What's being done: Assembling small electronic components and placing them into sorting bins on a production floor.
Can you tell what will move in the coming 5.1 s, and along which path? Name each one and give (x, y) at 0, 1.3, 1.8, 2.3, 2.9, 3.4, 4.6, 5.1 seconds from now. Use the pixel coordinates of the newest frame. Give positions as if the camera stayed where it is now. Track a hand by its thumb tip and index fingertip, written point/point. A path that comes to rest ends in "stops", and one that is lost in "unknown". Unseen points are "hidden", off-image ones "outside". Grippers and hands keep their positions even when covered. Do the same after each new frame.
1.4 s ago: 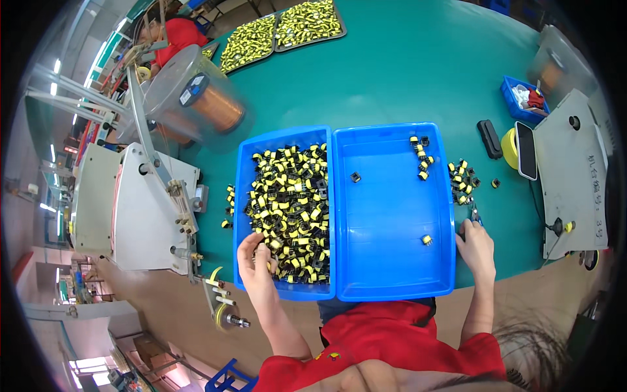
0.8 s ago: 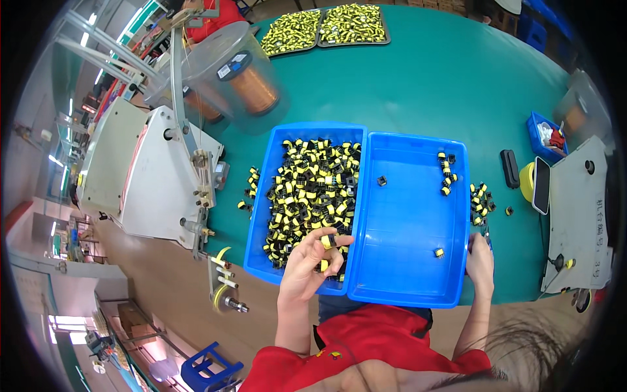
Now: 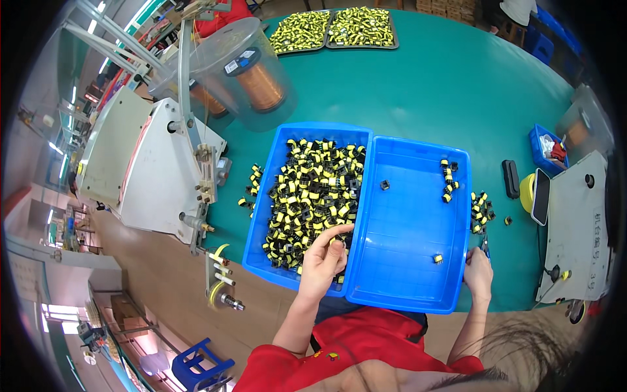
yellow and black coil component: (336, 243) (355, 246) (360, 250) (360, 244) (361, 239) stops
left hand: (341, 242)/(348, 226) (363, 255)/(354, 238) (364, 256)/(357, 242) (363, 252)/(356, 235) (357, 241)/(362, 229) stops
right hand: (465, 260)/(469, 260) (378, 258)/(378, 239) (380, 257)/(381, 245) stops

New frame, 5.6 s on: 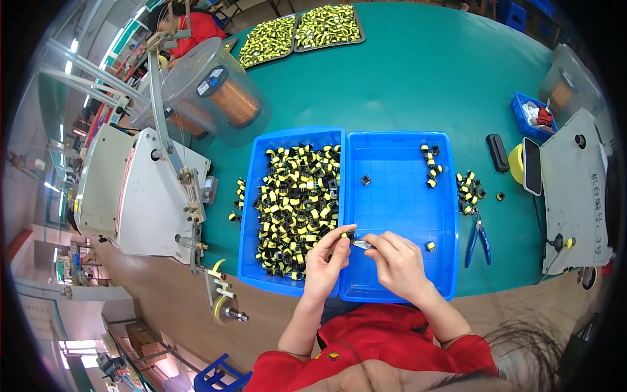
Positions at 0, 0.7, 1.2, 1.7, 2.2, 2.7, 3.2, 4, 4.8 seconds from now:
small metal snips: (362, 244) (364, 244) (371, 239) (369, 241) (373, 239) (374, 241) (374, 241) (377, 239) (380, 243)
yellow and black coil component: (349, 236) (351, 237) (352, 243) (353, 244) (360, 245) (356, 240) stops
left hand: (348, 239)/(352, 225) (350, 241)/(356, 227) (358, 249)/(346, 236) (360, 252)/(349, 238) (366, 252)/(356, 239) (355, 245)/(353, 231) (356, 245)/(353, 230) (357, 242)/(355, 229) (354, 239)/(358, 230)
right hand: (369, 252)/(368, 240) (372, 250)/(372, 241) (379, 242)/(378, 237) (376, 246)/(375, 238) (378, 243)/(376, 235) (382, 243)/(378, 234) (381, 245)/(377, 235) (378, 244)/(382, 230) (382, 244)/(382, 236)

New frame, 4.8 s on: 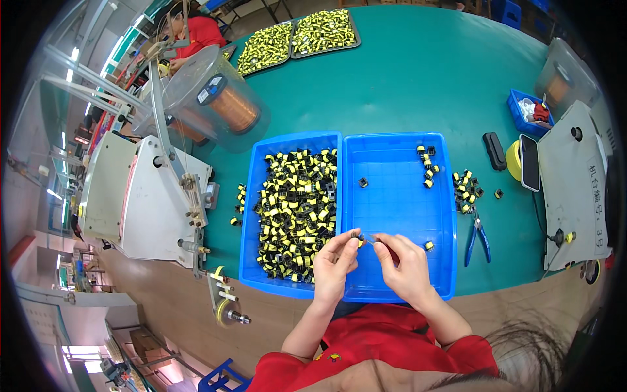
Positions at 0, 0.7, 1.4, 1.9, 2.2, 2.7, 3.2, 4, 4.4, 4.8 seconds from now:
blue-handled cutters: (477, 233) (477, 233) (477, 233) (477, 233) (477, 233) (477, 233) (477, 233) (487, 228) (414, 255) (371, 263)
small metal snips: (377, 243) (364, 246) (365, 247) (364, 245) (364, 246) (365, 245) (473, 216) hidden hidden hidden
yellow and black coil component: (358, 240) (355, 253) (356, 252) (356, 250) (355, 252) (357, 250) (297, 251) (328, 251) (337, 247) (345, 250)
left hand: (352, 241)/(356, 231) (348, 240)/(358, 249) (347, 237)/(355, 248) (346, 240)/(348, 250) (344, 239)/(347, 251) (346, 240)/(353, 247) (287, 243)/(291, 232) (331, 256)/(325, 229) (338, 256)/(338, 235) (344, 257)/(343, 237)
right hand: (380, 244)/(379, 236) (371, 251)/(370, 243) (372, 253)/(370, 244) (369, 251)/(369, 242) (371, 252)/(371, 241) (368, 251)/(371, 241) (478, 222)/(481, 209) (482, 238)/(497, 226) (421, 260)/(417, 243) (385, 267)/(381, 252)

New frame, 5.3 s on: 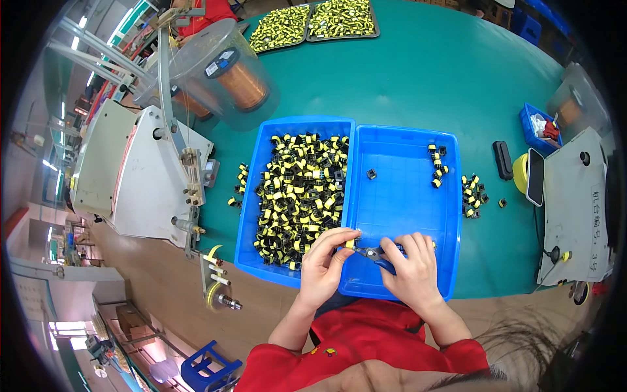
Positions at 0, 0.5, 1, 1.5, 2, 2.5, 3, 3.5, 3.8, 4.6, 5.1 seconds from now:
blue-handled cutters: (378, 258) (378, 258) (380, 256) (381, 256) (382, 255) (382, 256) (381, 256) (381, 256) (437, 232) (480, 241) (480, 241)
yellow and black coil component: (352, 243) (353, 244) (351, 243) (352, 242) (353, 242) (353, 248) (357, 248) (357, 249) (323, 233) hidden hidden
right hand: (388, 261)/(385, 243) (390, 262)/(387, 246) (390, 260)/(388, 244) (387, 261)/(387, 248) (387, 261)/(387, 248) (387, 261)/(387, 248) (383, 262)/(387, 246) (387, 263)/(389, 247) (434, 235)/(440, 219) (425, 253)/(423, 240) (372, 182)/(370, 174)

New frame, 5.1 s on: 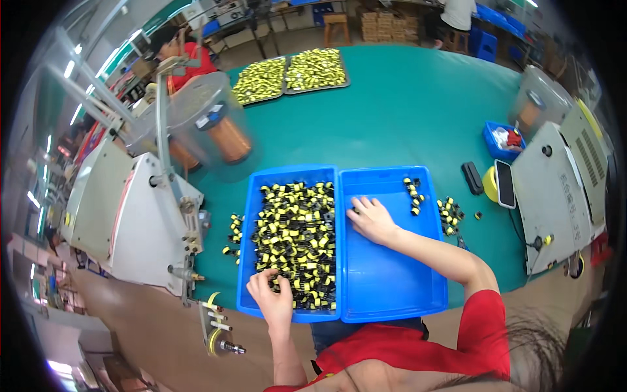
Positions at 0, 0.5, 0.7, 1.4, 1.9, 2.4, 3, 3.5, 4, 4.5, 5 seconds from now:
handful of yellow and black coil components: (414, 195) (414, 204) (414, 209) (414, 221) (381, 231) (375, 246) (381, 249) (388, 244) (388, 247) (387, 250) (382, 257)
left hand: (279, 279)/(275, 274) (288, 276)/(282, 273) (289, 275)/(282, 270) (290, 276)/(284, 272) (283, 280)/(280, 276) (350, 266)/(342, 250) (358, 263)/(348, 246) (337, 254)/(345, 244) (341, 255)/(351, 244) (332, 252)/(352, 252) (356, 264)/(352, 254)
right hand: (354, 221)/(352, 214) (400, 189)/(408, 179) (401, 189)/(406, 176) (407, 220)/(415, 209) (377, 236)/(383, 223) (368, 224)/(359, 236) (375, 232)/(359, 240) (381, 231)/(361, 237) (381, 232)/(358, 243) (379, 236)/(359, 245) (375, 240)/(349, 242)

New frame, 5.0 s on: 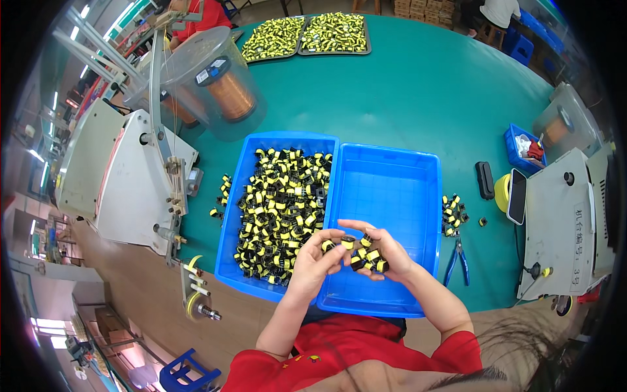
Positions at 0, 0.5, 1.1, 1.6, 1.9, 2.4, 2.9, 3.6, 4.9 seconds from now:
left hand: (343, 249)/(341, 237) (319, 234)/(338, 232) (326, 238)/(330, 231) (274, 243)/(262, 231) (346, 256)/(342, 235) (317, 247)/(319, 230) (310, 242)/(329, 243) (321, 236)/(340, 236) (348, 252)/(341, 242)
right hand: (368, 228)/(340, 223) (368, 220)/(341, 215) (371, 215)/(344, 225) (361, 235)/(355, 229) (358, 240)/(351, 232) (368, 228)/(353, 231) (368, 225)/(355, 235) (369, 221)/(353, 231) (364, 223)/(348, 237)

